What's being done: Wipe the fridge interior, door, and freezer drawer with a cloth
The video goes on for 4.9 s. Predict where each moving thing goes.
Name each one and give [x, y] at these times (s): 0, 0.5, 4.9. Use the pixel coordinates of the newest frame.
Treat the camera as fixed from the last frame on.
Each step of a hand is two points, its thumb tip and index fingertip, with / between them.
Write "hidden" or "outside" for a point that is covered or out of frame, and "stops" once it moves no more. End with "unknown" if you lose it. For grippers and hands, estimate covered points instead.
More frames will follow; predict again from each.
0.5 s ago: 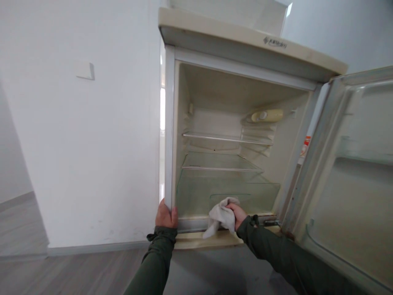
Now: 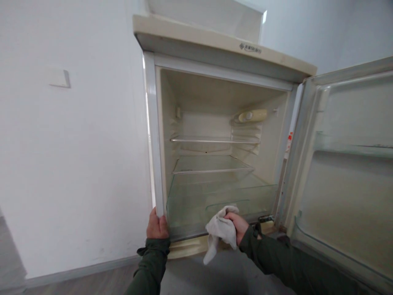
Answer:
white cleaning cloth: [220, 230] [223, 241] [212, 182]
right hand: [221, 219]/[220, 217] [226, 227]/[223, 226] [211, 200]/[211, 192]

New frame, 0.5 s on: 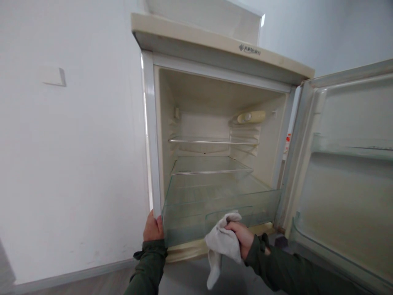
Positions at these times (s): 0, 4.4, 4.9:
white cleaning cloth: [222, 243] [210, 184] [251, 218]
right hand: [224, 229]/[222, 228] [210, 202]/[210, 193] [251, 232]/[245, 223]

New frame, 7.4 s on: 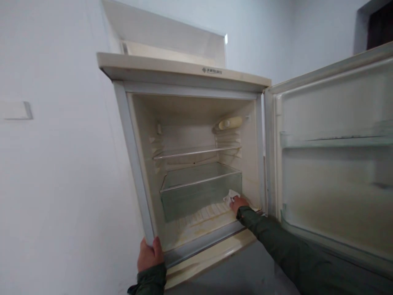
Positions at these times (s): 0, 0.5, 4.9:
white cleaning cloth: [232, 197] [157, 156] [289, 122]
left hand: [154, 235]/[153, 236] [155, 234]/[151, 237] [267, 197]/[288, 179]
right hand: [224, 199]/[226, 196] [156, 171]/[154, 170] [306, 125]/[292, 127]

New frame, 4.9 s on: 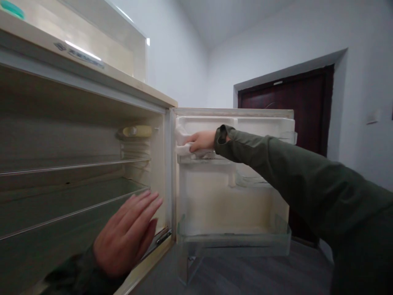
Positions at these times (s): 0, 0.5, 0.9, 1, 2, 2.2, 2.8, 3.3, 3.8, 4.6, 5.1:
white cleaning cloth: [184, 146] [200, 147] [196, 128] [200, 132] [206, 119] [218, 115] [223, 112] [222, 114] [227, 118] [191, 156] [199, 156]
upper fridge door: [233, 180] [234, 179] [234, 179] [234, 179] [235, 178] [234, 178] [238, 177] [233, 175] [227, 158] [232, 157] [232, 160]
left hand: [149, 226]/[160, 205] [193, 161]/[188, 152] [192, 161]/[188, 153] [192, 161]/[188, 153] [193, 162]/[188, 154] [193, 162]/[188, 154] [192, 163]/[189, 154] [194, 163]/[191, 155] [196, 165]/[195, 159] [191, 166]/[192, 164] [189, 168]/[189, 160]
right hand: [194, 150]/[187, 150] [210, 151]/[206, 152] [202, 134]/[197, 130] [208, 133]/[202, 128] [213, 113]/[211, 110] [226, 111]/[227, 106] [224, 112]/[230, 107] [221, 112]/[233, 109] [227, 115]/[231, 112] [196, 161]/[194, 164] [204, 161]/[196, 164]

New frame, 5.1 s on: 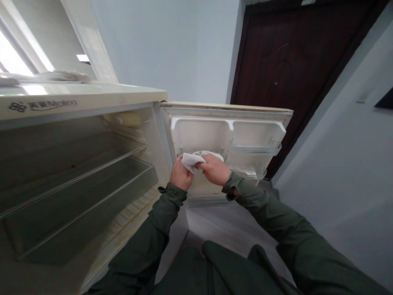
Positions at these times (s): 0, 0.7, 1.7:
white cleaning cloth: [198, 160] [231, 149] [232, 171]
left hand: [190, 169]/[188, 158] [218, 169]/[217, 163] [205, 204]/[207, 194]
right hand: [203, 167]/[196, 167] [235, 141]/[235, 147] [234, 171]/[236, 169]

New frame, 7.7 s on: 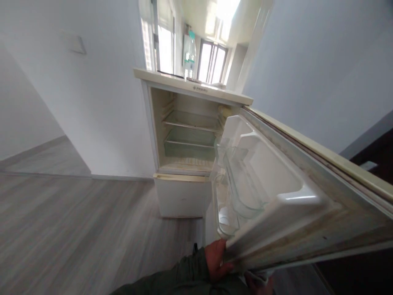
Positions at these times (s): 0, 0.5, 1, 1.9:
white cleaning cloth: hidden hidden [175, 184] [184, 168]
upper fridge door: [270, 193] [231, 183] [191, 157] [190, 141]
left hand: [233, 267]/[231, 245] [185, 234]/[185, 213] [149, 200]/[149, 188] [144, 150]/[144, 152]

